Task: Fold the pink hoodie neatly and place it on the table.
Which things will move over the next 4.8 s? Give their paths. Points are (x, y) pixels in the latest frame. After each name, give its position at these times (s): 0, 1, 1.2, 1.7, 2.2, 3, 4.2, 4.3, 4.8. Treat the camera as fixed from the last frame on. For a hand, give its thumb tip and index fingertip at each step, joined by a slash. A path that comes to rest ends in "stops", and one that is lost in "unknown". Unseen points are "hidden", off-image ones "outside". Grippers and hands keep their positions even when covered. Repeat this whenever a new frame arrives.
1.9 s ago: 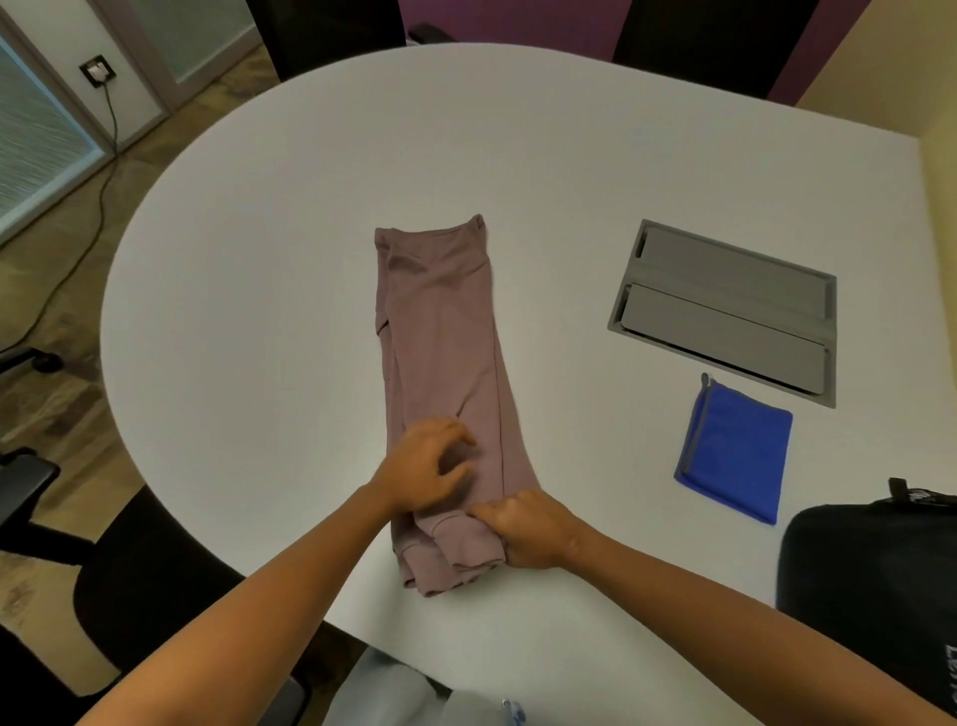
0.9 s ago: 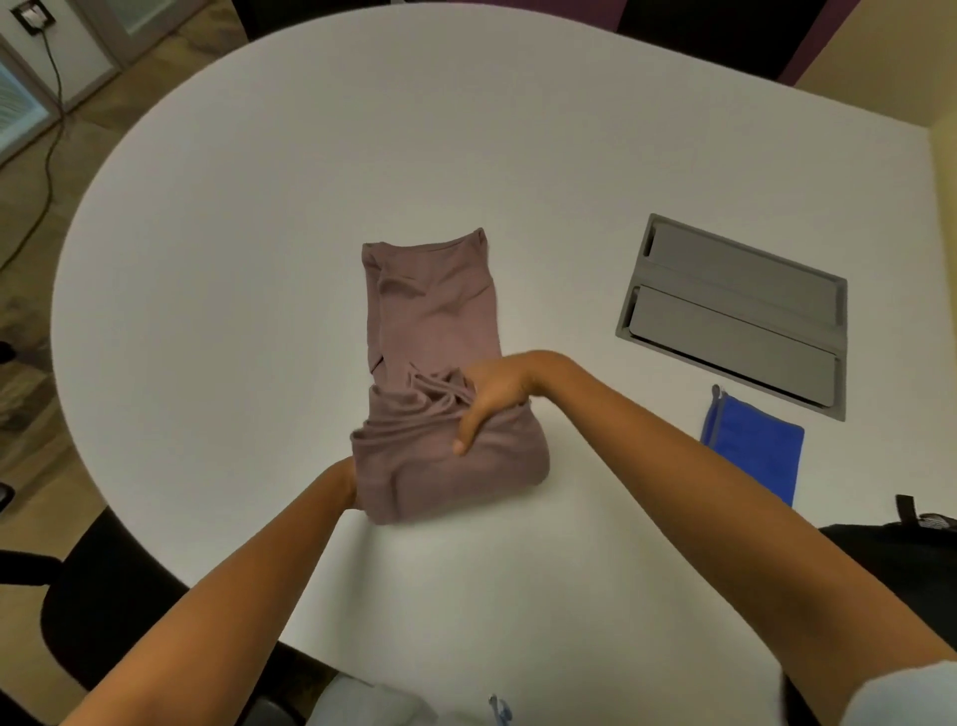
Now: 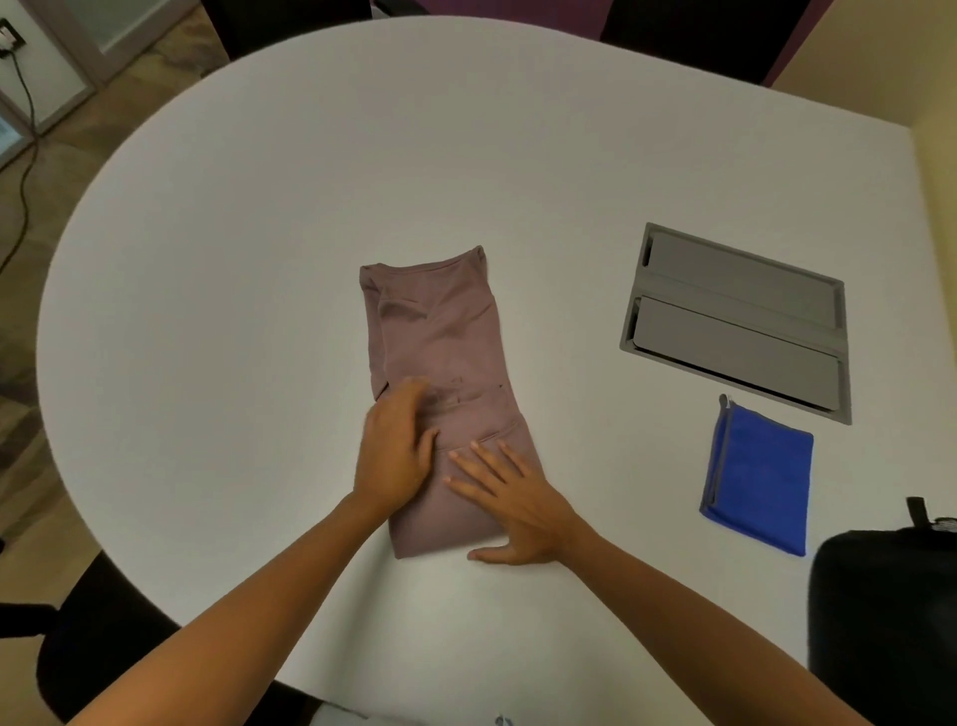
pink hoodie: (449, 398) (456, 434) (450, 393) (440, 383) (447, 391) (442, 389) (462, 432) (466, 430) (489, 432)
left hand: (440, 423)/(427, 383) (431, 393)/(447, 415) (360, 363)/(424, 394) (422, 366)/(373, 336) (446, 387)/(421, 351) (470, 491)/(464, 405) (437, 439)/(357, 393) (437, 436)/(365, 370) (452, 450)/(408, 461)
right hand: (468, 546)/(449, 472) (470, 419)/(440, 395) (452, 312)/(450, 286) (445, 384)/(444, 352) (455, 407)/(481, 355) (481, 399)/(489, 415) (563, 413)/(578, 406) (556, 428)/(585, 418) (528, 438)/(587, 412)

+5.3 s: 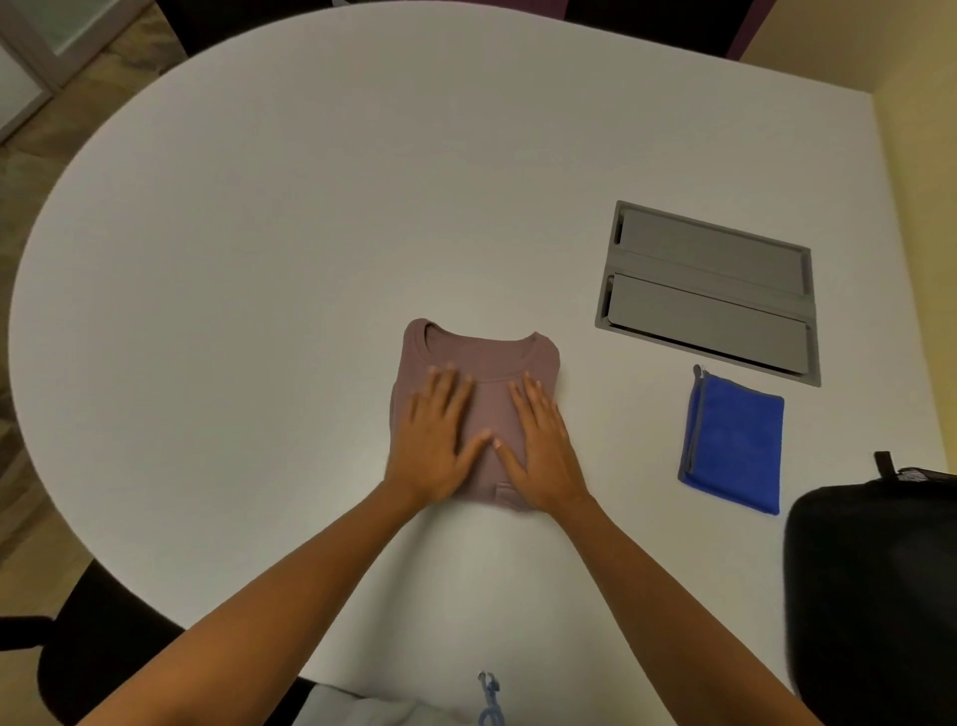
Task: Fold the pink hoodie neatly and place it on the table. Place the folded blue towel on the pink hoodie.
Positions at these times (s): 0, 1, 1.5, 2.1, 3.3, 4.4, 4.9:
pink hoodie: (477, 413) (470, 404) (471, 406) (468, 408) (468, 408) (468, 408) (394, 349)
folded blue towel: (734, 442) (733, 442) (673, 468) (670, 466) (469, 403) (471, 404) (391, 346)
left hand: (490, 433)/(469, 380) (507, 447)/(488, 384) (522, 481)/(511, 431) (513, 498)/(507, 440) (483, 520)/(494, 492) (543, 431)/(496, 376) (451, 383)/(418, 325)
right hand: (497, 436)/(520, 383) (658, 473)/(699, 453) (631, 490)/(652, 477) (657, 506)/(690, 528) (523, 393)/(524, 378) (533, 438)/(544, 415) (484, 467)/(524, 396)

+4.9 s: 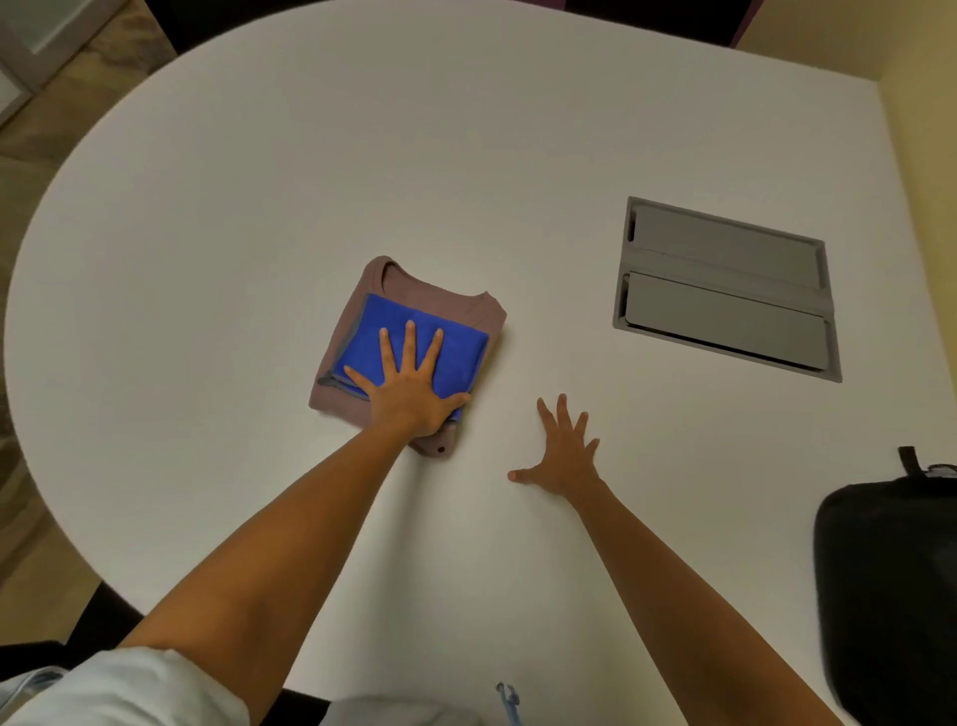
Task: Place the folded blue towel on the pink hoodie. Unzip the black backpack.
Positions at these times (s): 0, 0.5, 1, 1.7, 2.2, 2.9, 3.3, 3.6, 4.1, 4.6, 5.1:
pink hoodie: (410, 356) (336, 311) (332, 311) (334, 323) stops
folded blue towel: (410, 355) (332, 312) (329, 307) (326, 294) stops
black Lenovo backpack: (891, 599) (891, 599) (891, 599) (891, 599) (891, 599) outside outside outside (804, 381) (629, 320) (602, 331)
left hand: (473, 392)/(437, 331) (396, 347)/(360, 289) (396, 351)/(358, 304) (645, 434)/(609, 368) outside outside outside outside outside (592, 300)/(624, 307) (538, 391)/(589, 377)
right hand: (507, 476)/(545, 400) (500, 473)/(541, 398) (518, 475)/(543, 406) (715, 503)/(735, 466) outside outside outside outside outside (785, 340)/(755, 318) (664, 538)/(685, 618)

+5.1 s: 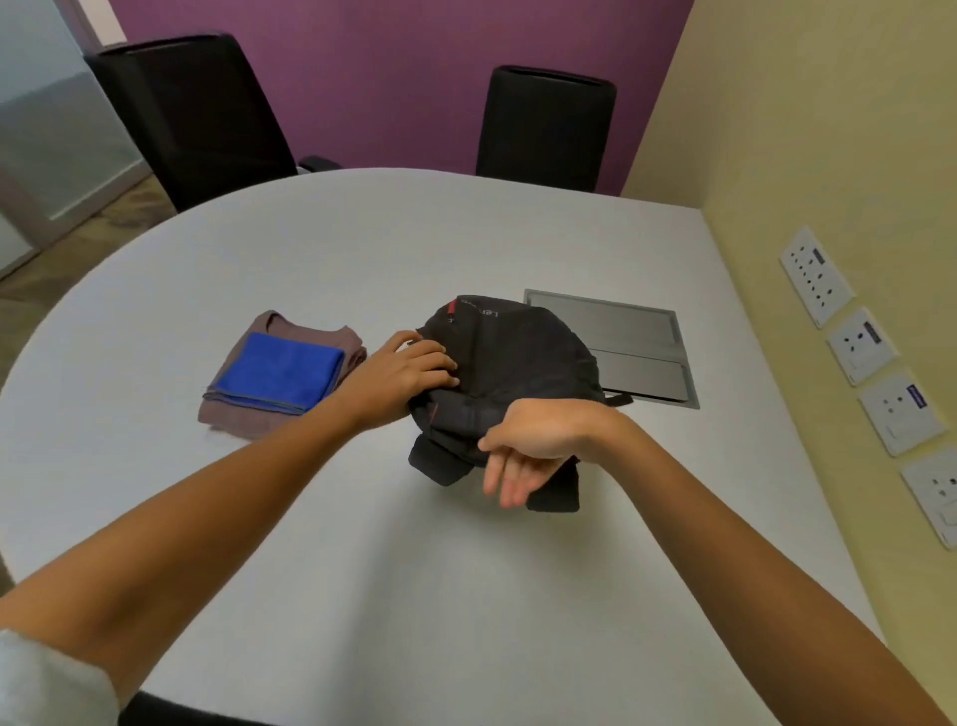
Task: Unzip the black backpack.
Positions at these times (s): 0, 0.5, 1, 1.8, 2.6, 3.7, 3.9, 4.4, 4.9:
black Lenovo backpack: (505, 382) (516, 426) (508, 449) (511, 451) (504, 440) stops
left hand: (423, 394)/(455, 379) (427, 463)/(437, 484) (388, 460)/(387, 441) (400, 437)/(399, 437) (416, 512)/(414, 506) (419, 540)/(425, 516) (423, 554)/(428, 516) (421, 536)/(420, 529) (407, 544)/(406, 533)
right hand: (476, 445)/(491, 493) (419, 386)/(481, 407) (446, 434)/(461, 450) (424, 460)/(452, 451) (432, 441)/(445, 453) (439, 527)/(438, 515) (443, 530)/(449, 521) (483, 531)/(486, 522) (604, 544)/(614, 544)

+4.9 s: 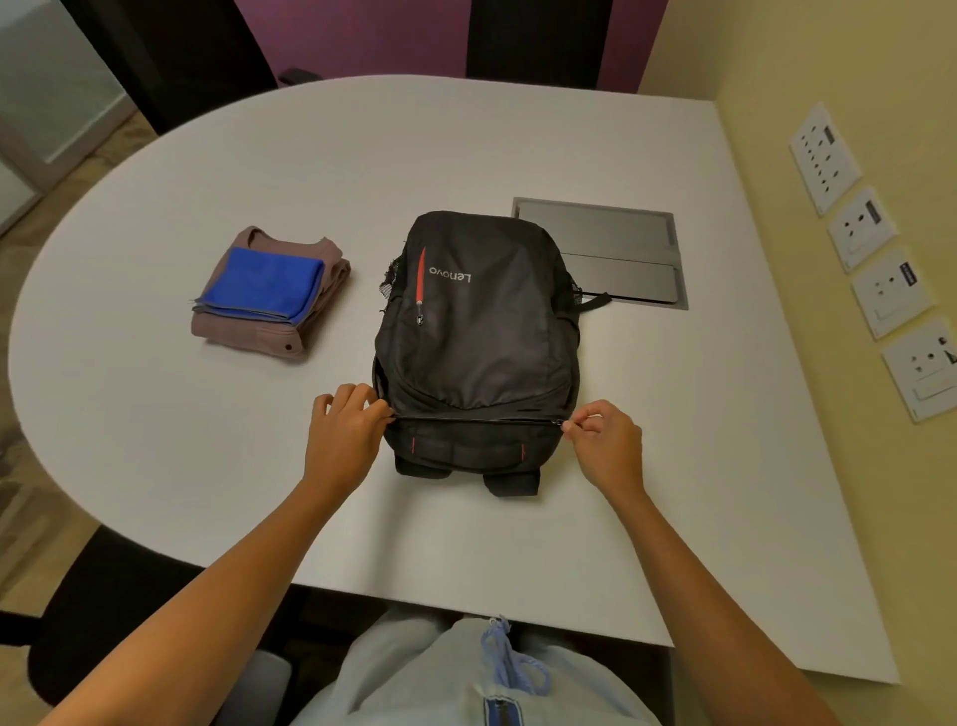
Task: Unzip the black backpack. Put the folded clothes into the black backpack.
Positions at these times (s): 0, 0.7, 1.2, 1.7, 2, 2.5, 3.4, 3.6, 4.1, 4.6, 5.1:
pink hoodie: (271, 293) (271, 293) (271, 293) (271, 293) (271, 293) (271, 293) (269, 293) (267, 288) (259, 270) (339, 200) (473, 224)
folded blue towel: (262, 284) (262, 284) (262, 284) (262, 284) (262, 284) (262, 284) (262, 284) (260, 277) (258, 250) (341, 187) (476, 221)
left hand: (382, 427)/(379, 417) (560, 425)/(543, 414) (528, 405)/(521, 404) (508, 406)/(503, 402) (500, 424)/(502, 419) (360, 313)/(356, 300) (256, 281)/(266, 325) (256, 286)/(269, 317) (259, 264)/(262, 273) (321, 212)/(315, 209) (437, 245)/(434, 233)
right hand: (567, 423)/(576, 422) (581, 419)/(598, 420) (596, 367)/(611, 380) (594, 359)/(593, 365) (595, 358)/(594, 359) (516, 291)/(517, 291) (420, 291)/(416, 287) (421, 296)/(418, 292) (416, 300)/(413, 297) (421, 298)/(437, 265) (464, 364)/(484, 278)

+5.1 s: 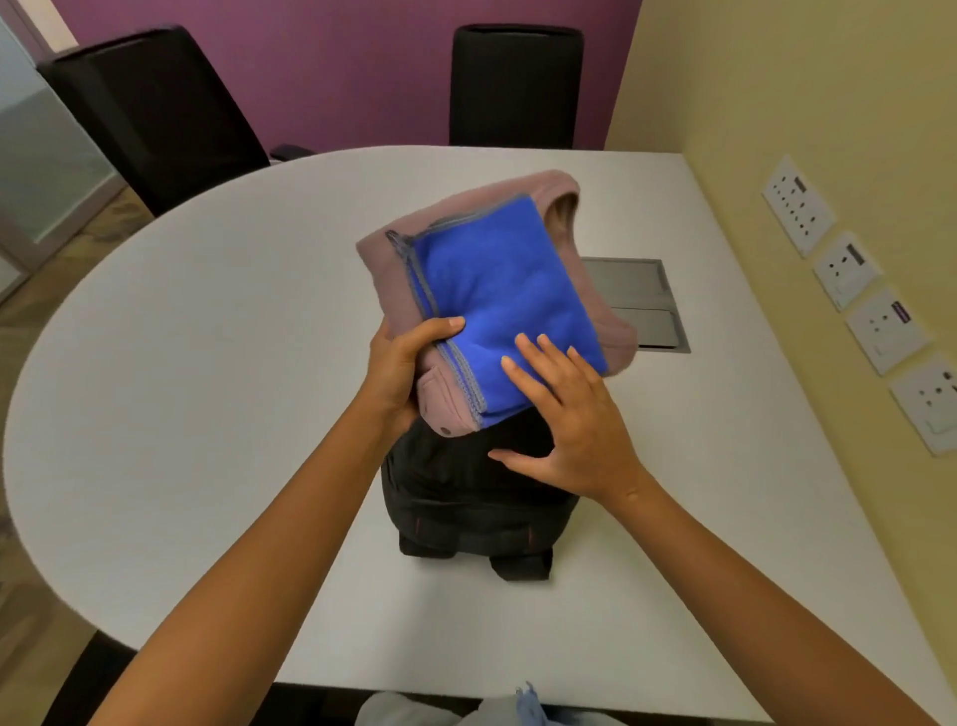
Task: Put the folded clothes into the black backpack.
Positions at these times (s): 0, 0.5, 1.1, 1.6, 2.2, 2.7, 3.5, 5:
pink hoodie: (493, 302) (658, 467) (720, 561) (697, 556) (697, 579) (683, 587) (686, 601) (683, 606)
folded blue towel: (499, 302) (652, 445) (718, 524) (680, 529) (672, 541) (668, 546) (671, 566) (667, 578)
black Lenovo backpack: (478, 486) (478, 486) (478, 486) (478, 486) (478, 486) (478, 486) (478, 486) (519, 439)
left hand: (466, 330)/(456, 314) (618, 450)/(614, 445) (649, 511)/(655, 530) (639, 534)/(580, 543) (631, 518)/(588, 509) (658, 545)/(593, 524) (645, 574)/(596, 537) (477, 480)/(495, 456)
right hand: (500, 444)/(517, 361) (674, 516)/(650, 469) (685, 585)/(688, 519) (656, 526)/(654, 506) (664, 534)/(699, 504) (692, 522)/(731, 530) (697, 565)/(710, 523) (698, 570)/(710, 533)

